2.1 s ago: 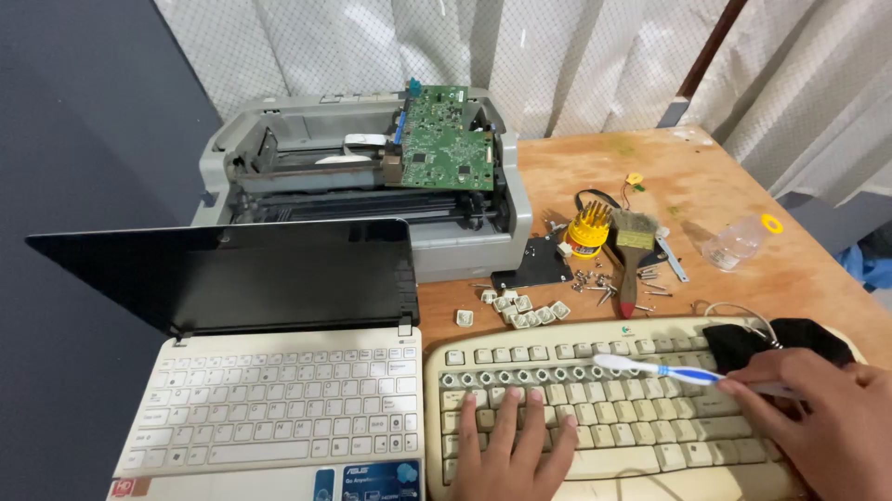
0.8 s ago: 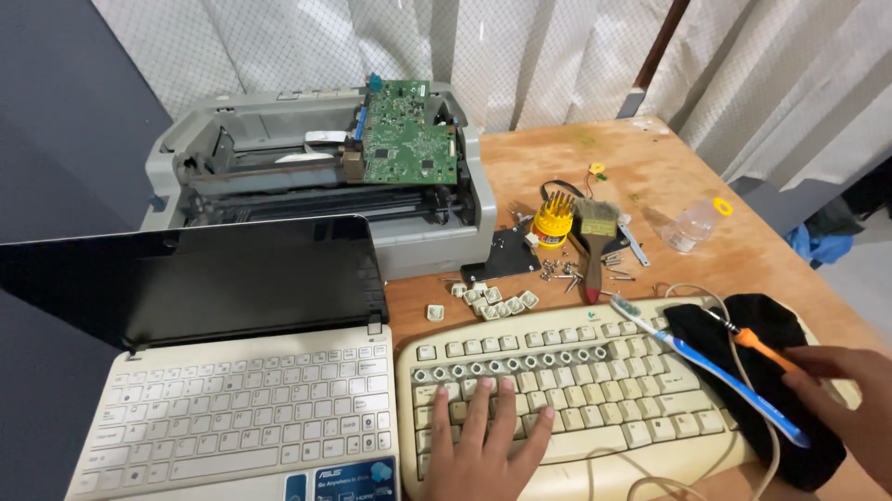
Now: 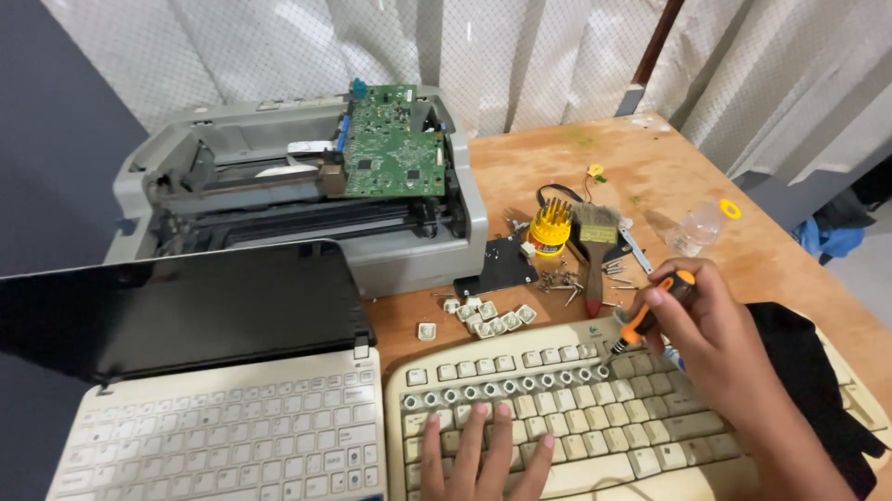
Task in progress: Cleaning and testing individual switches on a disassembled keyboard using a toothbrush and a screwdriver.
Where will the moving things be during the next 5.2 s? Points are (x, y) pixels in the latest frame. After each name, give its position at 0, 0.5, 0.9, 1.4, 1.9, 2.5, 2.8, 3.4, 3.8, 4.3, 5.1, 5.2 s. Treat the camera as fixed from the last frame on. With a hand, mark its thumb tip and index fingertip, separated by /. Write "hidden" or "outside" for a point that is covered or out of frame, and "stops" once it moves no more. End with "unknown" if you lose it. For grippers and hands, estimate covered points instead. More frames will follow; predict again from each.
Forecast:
orange and black screwdriver: (651, 310) (625, 328) (625, 337) (642, 321) (612, 335) (617, 341) (614, 345) (614, 351) stops
right hand: (654, 295)/(658, 287) (612, 327)/(619, 314) (613, 341)/(617, 322) (621, 339)/(637, 305) (589, 359)/(606, 316) (594, 365)/(608, 327) (594, 365)/(601, 335) (603, 373)/(600, 345) (603, 375)/(600, 355) (597, 371)/(593, 355) (592, 369)/(594, 349) (595, 372)/(593, 357)

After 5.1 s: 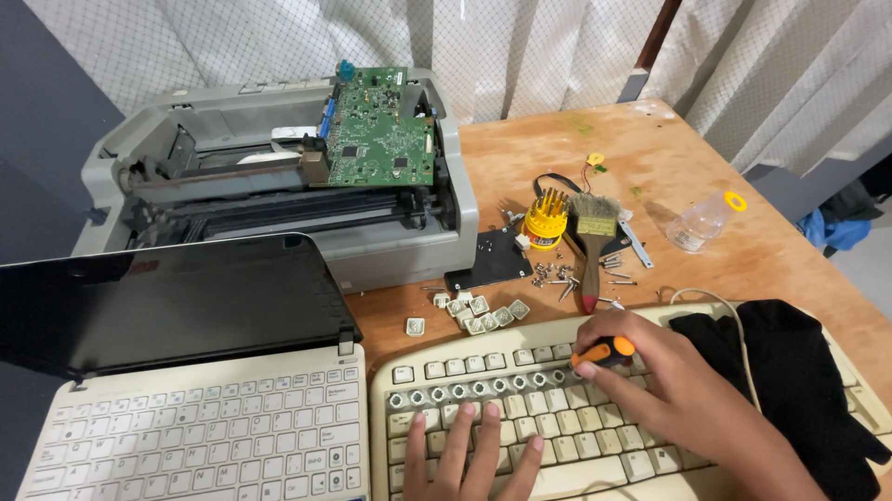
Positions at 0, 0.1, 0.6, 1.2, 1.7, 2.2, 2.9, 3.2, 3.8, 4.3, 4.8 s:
orange and black screwdriver: (602, 354) (605, 356) (606, 355) (611, 352) (592, 357) (592, 357) (593, 350) (585, 365) (595, 355) (565, 363) (569, 366)
right hand: (584, 371)/(586, 349) (586, 374)/(586, 357) (589, 373)/(590, 353) (590, 371)/(595, 355) (570, 378)/(576, 352) (569, 379)/(576, 355) (568, 369)/(575, 345) (564, 386)/(567, 361) (569, 378)/(578, 348) (548, 382)/(548, 349) (551, 389)/(554, 361)

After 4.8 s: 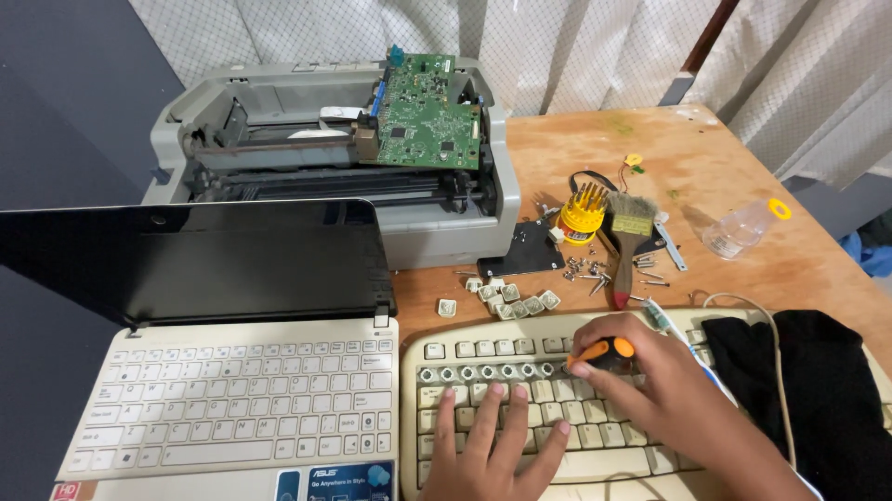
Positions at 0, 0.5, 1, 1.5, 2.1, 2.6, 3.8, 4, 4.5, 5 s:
orange and black screwdriver: (599, 354) (592, 351) (594, 346) (597, 342) (590, 350) (586, 359) (594, 372) (595, 369) (594, 366) (582, 354)
right hand: (580, 375)/(585, 348) (570, 370)/(576, 340) (568, 363)/(580, 333) (566, 362)/(584, 332) (565, 368)/(577, 340) (564, 380)/(572, 349) (578, 392)/(578, 368) (576, 392)/(580, 359) (574, 386)/(578, 357) (565, 370)/(572, 342)

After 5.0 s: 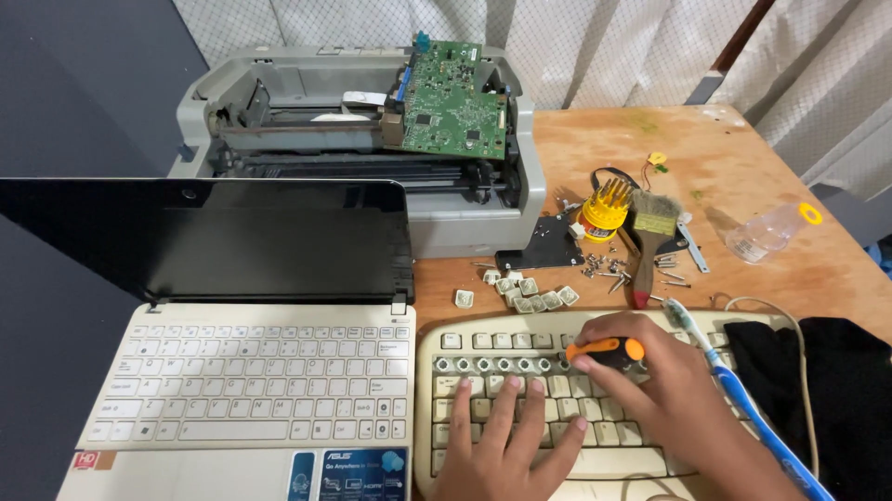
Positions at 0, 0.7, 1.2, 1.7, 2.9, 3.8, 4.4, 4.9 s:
orange and black screwdriver: (602, 352) (598, 357) (589, 380) (597, 368) (660, 336) (816, 279) outside outside
left hand: (575, 435)/(581, 418) (574, 434)/(582, 417) (574, 435)/(578, 419) (569, 437)/(581, 417) (587, 450)/(586, 420) (721, 264)/(711, 260) (564, 278)/(584, 272) (603, 188)/(620, 191)
right hand: (584, 367)/(592, 340) (578, 376)/(583, 341) (569, 397)/(568, 366) (576, 385)/(581, 355) (632, 347)/(638, 327) (846, 289)/(843, 266) outside outside

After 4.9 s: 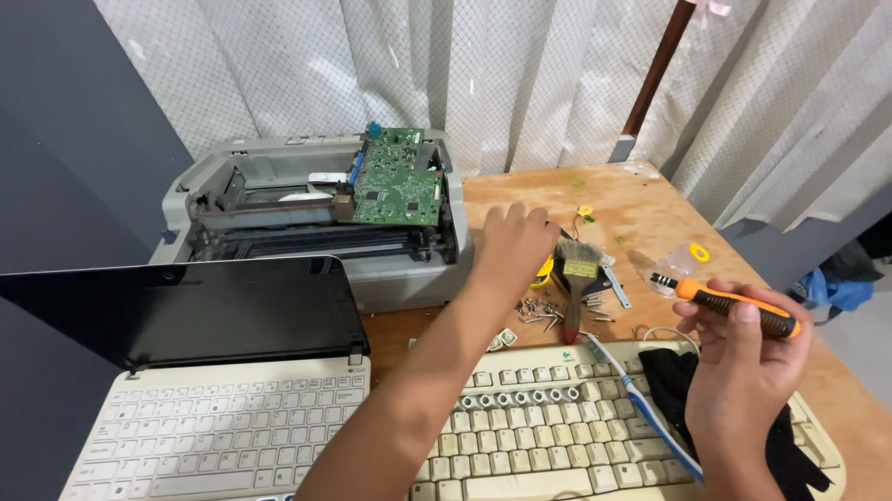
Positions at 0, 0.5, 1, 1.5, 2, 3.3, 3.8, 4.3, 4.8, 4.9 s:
orange and black screwdriver: (728, 303) (730, 306) (735, 309) (733, 311) (735, 310) (688, 314) (659, 321) (635, 330) (540, 363) (537, 366)
paintbrush with red-tipped handle: (577, 283) (577, 283) (577, 283) (577, 283) (599, 249) (577, 260) stops
small metal screwdriver bit: hidden hidden hidden hidden hidden (597, 296) (574, 307) (553, 325) hidden hidden
left hand: (527, 242)/(539, 243) (523, 237)/(534, 243) (555, 256)/(566, 254) (561, 316)/(576, 307) (577, 259)/(578, 248) (586, 305)/(581, 302) (563, 311)/(555, 299) (551, 318)/(529, 319) (497, 481)/(486, 417) (500, 480)/(489, 424)
right hand: (746, 304)/(755, 298) (747, 307)/(753, 299) (754, 307)/(760, 300) (749, 309)/(756, 304) (750, 311)/(760, 303) (697, 312)/(707, 303) (672, 322)/(675, 309) (646, 337)/(651, 316) (532, 388)/(551, 339) (528, 390)/(549, 344)

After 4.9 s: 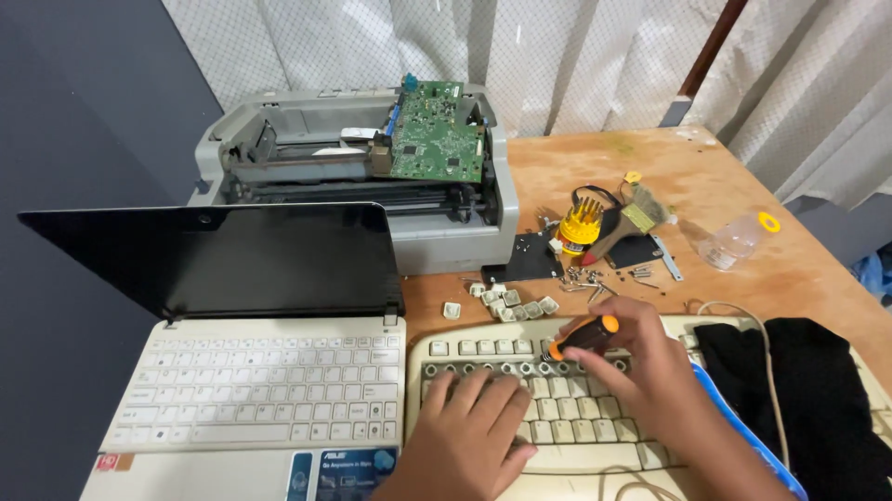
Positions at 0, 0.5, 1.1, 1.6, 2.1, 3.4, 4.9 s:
orange and black screwdriver: (583, 337) (570, 350) (571, 373) (567, 376) (587, 343) (597, 334) (587, 346)
left hand: (537, 451)/(527, 394) (521, 449)/(520, 392) stops
right hand: (571, 361)/(597, 313) (565, 375)/(586, 327) (563, 395)/(560, 355) (563, 399)/(557, 359) (582, 367)/(591, 326) (592, 357)/(598, 306) (582, 364)/(583, 334)

